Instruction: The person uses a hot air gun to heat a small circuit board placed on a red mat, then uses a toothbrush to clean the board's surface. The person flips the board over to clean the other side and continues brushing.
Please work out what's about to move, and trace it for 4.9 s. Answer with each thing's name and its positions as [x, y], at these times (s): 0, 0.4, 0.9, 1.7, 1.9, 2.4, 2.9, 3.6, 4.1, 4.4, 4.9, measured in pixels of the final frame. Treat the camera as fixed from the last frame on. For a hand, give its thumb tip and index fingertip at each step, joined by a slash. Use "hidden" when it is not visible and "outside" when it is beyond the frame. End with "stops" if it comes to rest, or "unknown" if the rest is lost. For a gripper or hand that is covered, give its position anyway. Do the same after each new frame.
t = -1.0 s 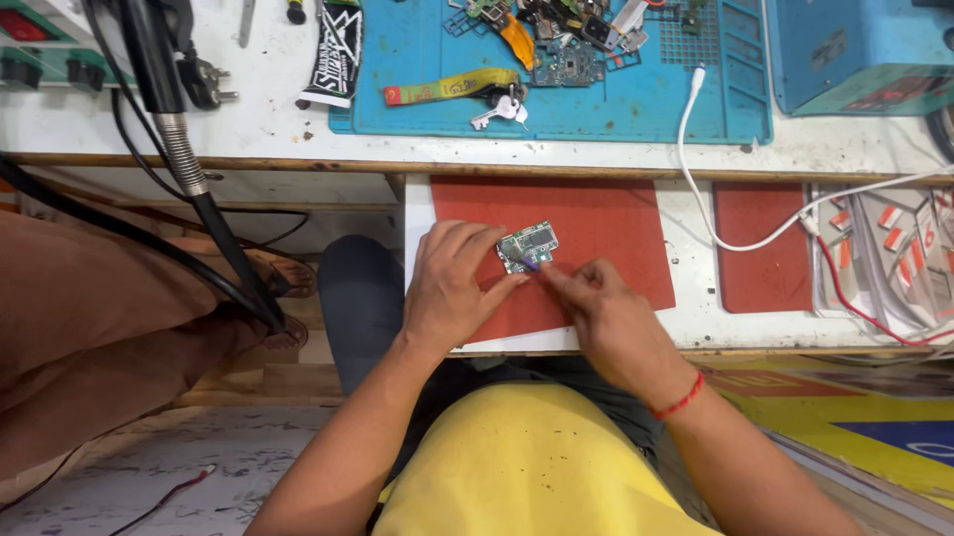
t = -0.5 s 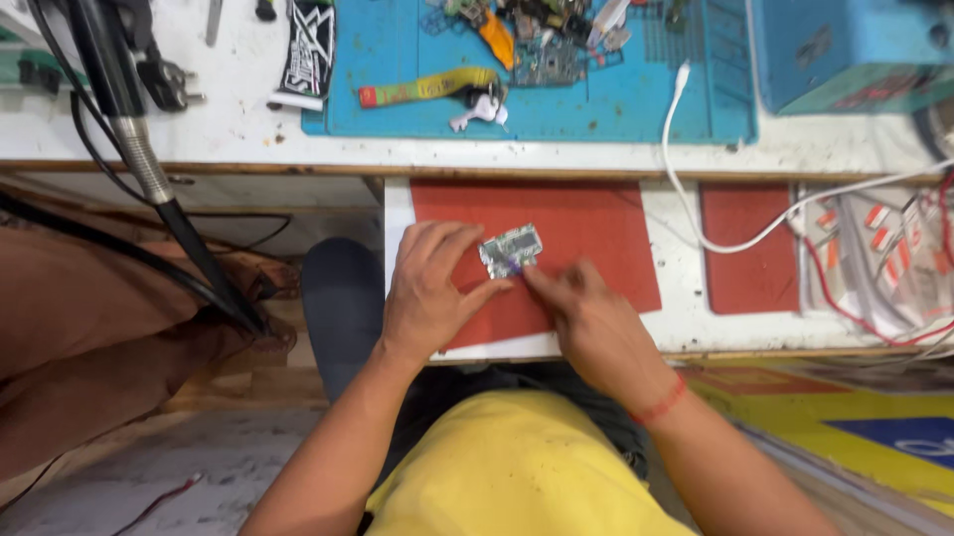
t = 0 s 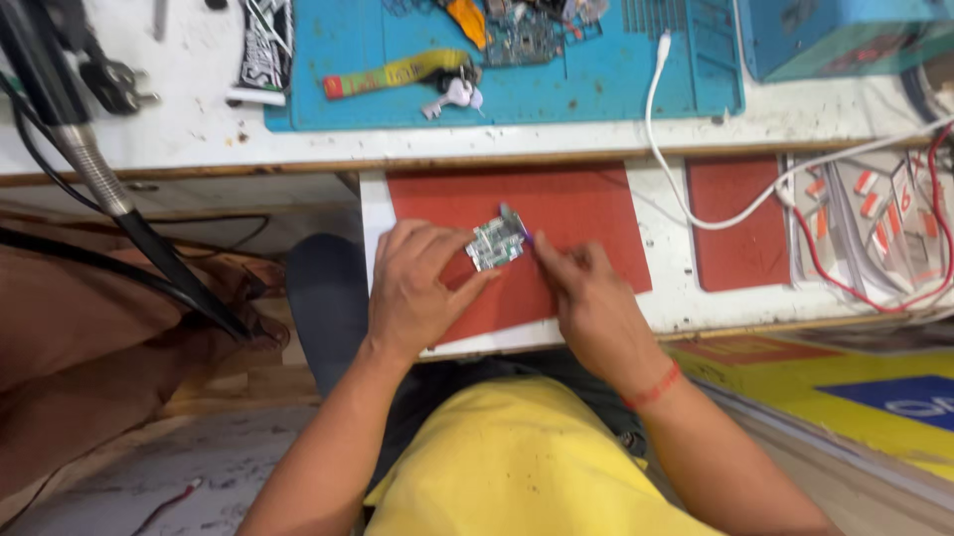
purple toothbrush: [528, 240] [522, 251] [525, 240] [499, 274] [508, 272] [523, 252] [526, 241] [515, 248] [504, 264] [522, 261] [506, 261]
right hand: [559, 286]/[532, 242] [566, 291]/[536, 241] [558, 279]/[529, 238] [556, 302]/[515, 260] [559, 303]/[522, 257] stops

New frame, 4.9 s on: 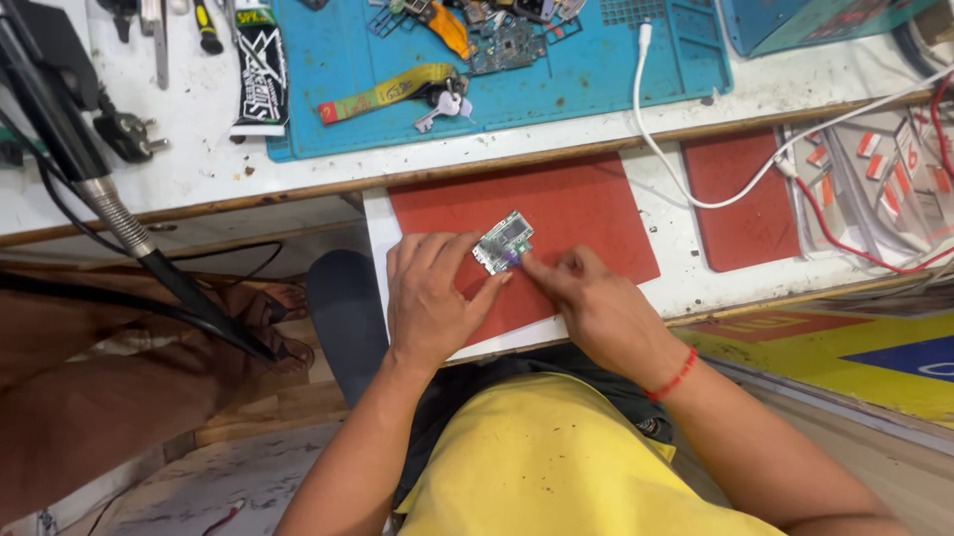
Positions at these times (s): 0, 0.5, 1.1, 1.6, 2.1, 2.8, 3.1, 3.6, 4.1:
small green circuit board: [504, 243] [512, 245] [521, 271] [518, 247] [522, 254] [513, 243] stops
purple toothbrush: [517, 262] [516, 275] [544, 262] [518, 272] [522, 280] [518, 266] [541, 228] [543, 244] [559, 247]
left hand: [508, 280]/[481, 238] [512, 286]/[487, 241] [522, 301]/[492, 258] [518, 286]/[492, 240] [519, 293]/[493, 249] [513, 280]/[480, 240] [510, 283]/[476, 247] stops
right hand: [565, 296]/[532, 254] [574, 292]/[532, 259] [583, 304]/[547, 265] [573, 308]/[531, 262] [576, 306]/[534, 267] [567, 291]/[528, 254] [590, 286]/[542, 246] [586, 278]/[551, 240] [606, 292]/[574, 247]

